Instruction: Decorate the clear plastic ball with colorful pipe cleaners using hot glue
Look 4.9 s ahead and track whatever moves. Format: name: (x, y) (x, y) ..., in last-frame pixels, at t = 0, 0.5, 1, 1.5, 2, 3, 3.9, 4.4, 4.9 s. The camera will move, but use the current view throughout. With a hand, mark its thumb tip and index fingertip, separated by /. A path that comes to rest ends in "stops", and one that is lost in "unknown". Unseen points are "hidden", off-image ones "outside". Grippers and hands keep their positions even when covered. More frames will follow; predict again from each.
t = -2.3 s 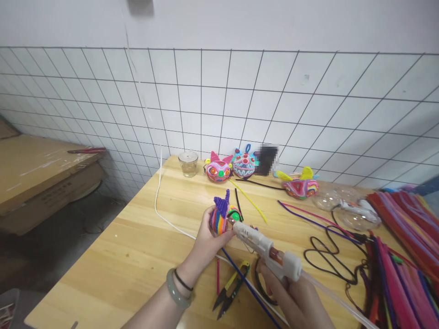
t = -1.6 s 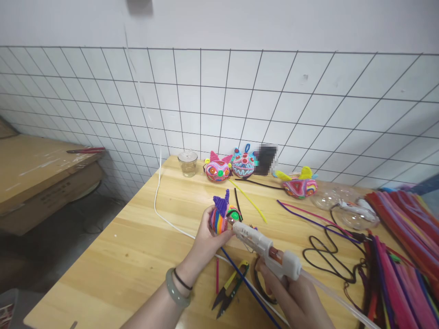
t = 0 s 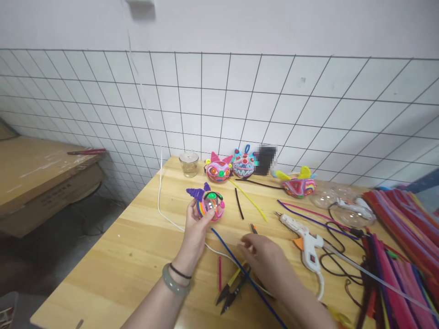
decorated plastic ball with purple ears: (210, 207) (215, 210) (230, 221) (231, 222) (232, 223) (232, 226) (231, 226) (233, 228) (236, 229)
blue pipe cleaner: (248, 277) (267, 269) (238, 228) (235, 226) (234, 225) hidden (240, 233) (241, 236) (239, 230)
left hand: (213, 208)/(201, 198) (224, 216)/(208, 199) (239, 232)/(228, 209) (234, 227)/(229, 209) (233, 225)/(229, 209) (231, 225)/(228, 209) (227, 223)/(226, 208) (227, 223)/(226, 208) (231, 225)/(231, 212)
right hand: (244, 244)/(242, 245) (256, 239)/(248, 227) (246, 243)/(238, 231) (244, 241)/(236, 230) (243, 241)/(234, 230) (240, 242)/(231, 232) (249, 253)/(239, 242) (248, 258)/(238, 246) (242, 254)/(234, 242)

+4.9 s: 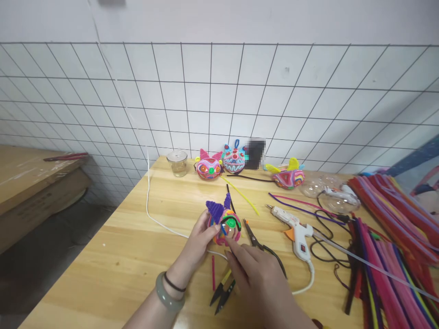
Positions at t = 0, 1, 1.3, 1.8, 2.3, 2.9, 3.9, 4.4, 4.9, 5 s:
decorated plastic ball with purple ears: (226, 228) (227, 230) (225, 229) (226, 230) (227, 232) (229, 235) (228, 239) stops
blue pipe cleaner: (224, 231) (224, 231) (228, 243) (230, 244) (228, 241) (226, 239) (232, 248) stops
left hand: (221, 224)/(220, 210) (223, 222)/(224, 206) (220, 219)/(221, 208) (219, 219)/(220, 211) (221, 220)/(222, 211) (222, 224)/(224, 215) (219, 224)/(222, 215) (222, 225)/(224, 219) (224, 225)/(228, 219) (224, 226)/(229, 218)
right hand: (232, 253)/(224, 241) (232, 252)/(224, 239) (237, 259)/(228, 243) (242, 261)/(234, 248) (246, 261)/(232, 249) (234, 254)/(226, 247) (243, 257)/(237, 256) (247, 260)/(237, 258) stops

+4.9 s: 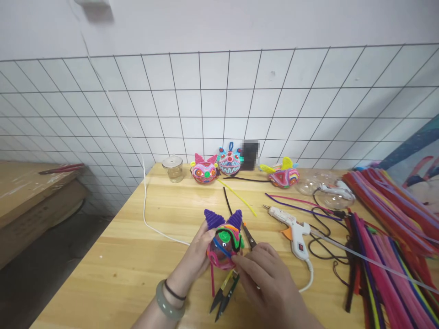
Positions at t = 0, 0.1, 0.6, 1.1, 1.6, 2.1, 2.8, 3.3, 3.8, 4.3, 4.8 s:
decorated plastic ball with purple ears: (225, 246) (226, 246) (226, 251) (226, 255) (226, 255) stops
blue pipe cleaner: (226, 252) (226, 252) (228, 256) (227, 259) (228, 259) (226, 259) (227, 264) (229, 265) (230, 264) stops
left hand: (219, 230)/(224, 222) (220, 230)/(225, 222) (220, 232)/(225, 223) (220, 232)/(226, 226) (223, 234)/(227, 230) (223, 237)/(229, 229) (225, 238)/(231, 227) stops
right hand: (242, 265)/(231, 261) (242, 266)/(230, 260) (245, 268)/(233, 265) (245, 275)/(233, 267) (250, 276)/(234, 265) (245, 277)/(234, 267) (249, 280)/(236, 271) (254, 280)/(240, 273) (254, 278)/(238, 271) stops

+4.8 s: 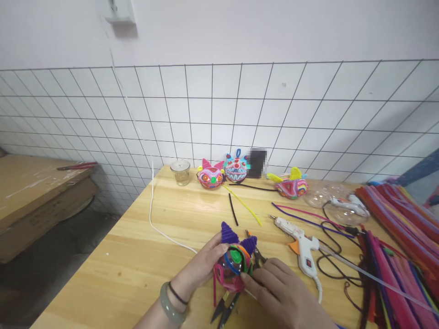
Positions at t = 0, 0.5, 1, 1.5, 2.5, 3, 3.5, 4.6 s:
left hand: (232, 245)/(239, 236) (232, 246)/(239, 236) (232, 245)/(238, 237) (228, 240)/(238, 235) (232, 248)/(239, 235) (233, 248)/(240, 236) (231, 260)/(240, 236) (237, 284)/(243, 241)

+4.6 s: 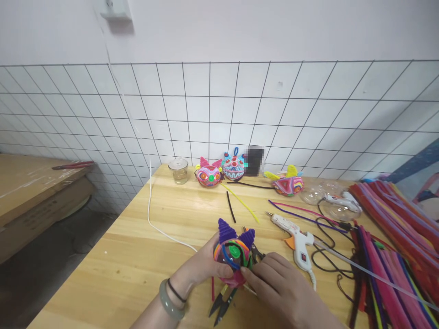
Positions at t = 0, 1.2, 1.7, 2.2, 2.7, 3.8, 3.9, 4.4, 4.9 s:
decorated plastic ball with purple ears: (232, 259) (228, 248) (228, 248) (224, 244) (222, 240) (232, 245) (233, 245) (231, 242) (222, 228)
blue pipe cleaner: (236, 266) (233, 257) (231, 254) (247, 255) (250, 253) (256, 256) (256, 256) (243, 256) hidden
left hand: (234, 278)/(240, 237) (232, 268)/(232, 230) (233, 259)/(232, 231) (228, 252)/(227, 227) (231, 248)/(224, 223) (226, 237)/(233, 227) (224, 232)/(233, 226) (226, 234)/(231, 224) (215, 226)/(215, 214)
right hand: (259, 286)/(240, 274) (248, 271)/(237, 262) (245, 268)/(236, 262) (244, 259)/(236, 249) (252, 274)/(244, 264) (257, 257)/(239, 248) (257, 259)/(239, 248) (253, 263)/(242, 250) unknown

